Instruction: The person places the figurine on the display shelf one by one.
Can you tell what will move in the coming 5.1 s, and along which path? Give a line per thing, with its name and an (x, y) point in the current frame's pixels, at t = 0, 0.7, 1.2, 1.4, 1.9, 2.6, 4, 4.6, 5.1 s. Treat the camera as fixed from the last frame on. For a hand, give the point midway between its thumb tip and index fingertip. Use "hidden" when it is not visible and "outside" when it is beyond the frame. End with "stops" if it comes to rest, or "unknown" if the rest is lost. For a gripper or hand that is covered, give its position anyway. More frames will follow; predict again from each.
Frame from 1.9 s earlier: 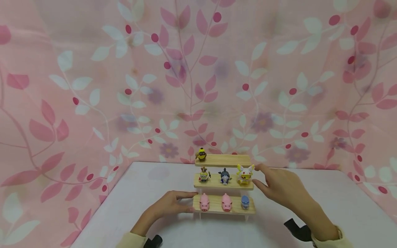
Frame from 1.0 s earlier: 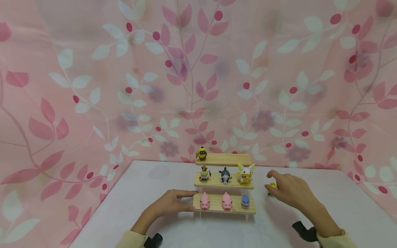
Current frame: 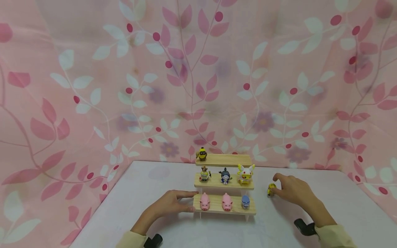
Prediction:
yellow and olive green figurine: (272, 189) (272, 189) (273, 189) (273, 188) (274, 182) (273, 174) (239, 153) (226, 152) (223, 155)
right hand: (273, 188) (273, 191) (274, 192) (274, 192) (274, 187) (274, 179) (240, 157) (227, 155) (223, 157)

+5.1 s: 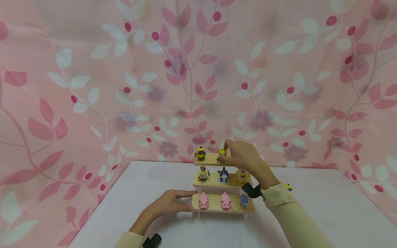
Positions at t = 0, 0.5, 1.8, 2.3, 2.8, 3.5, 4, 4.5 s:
right hand: (221, 156) (221, 156) (229, 159) (234, 163) (244, 168) (260, 174) (269, 180) (276, 185)

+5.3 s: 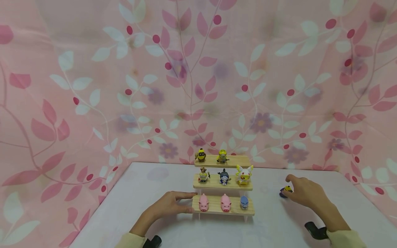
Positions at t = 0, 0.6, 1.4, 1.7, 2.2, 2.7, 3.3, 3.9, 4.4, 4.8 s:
yellow and dark blue figurine: (286, 192) (285, 192) (286, 193) (287, 193) (287, 188) (285, 182) (282, 175) (272, 165) (260, 158) (253, 156)
right hand: (286, 190) (287, 193) (288, 194) (289, 194) (289, 191) (287, 186) (284, 178) (274, 167) (262, 160) (255, 158)

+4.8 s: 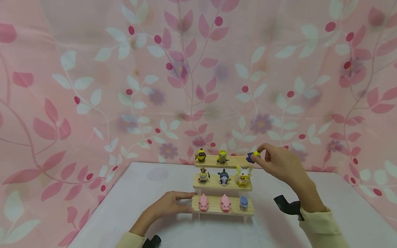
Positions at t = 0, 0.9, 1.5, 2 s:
yellow and dark blue figurine: (253, 156) (243, 157) stops
right hand: (255, 159) (243, 157) stops

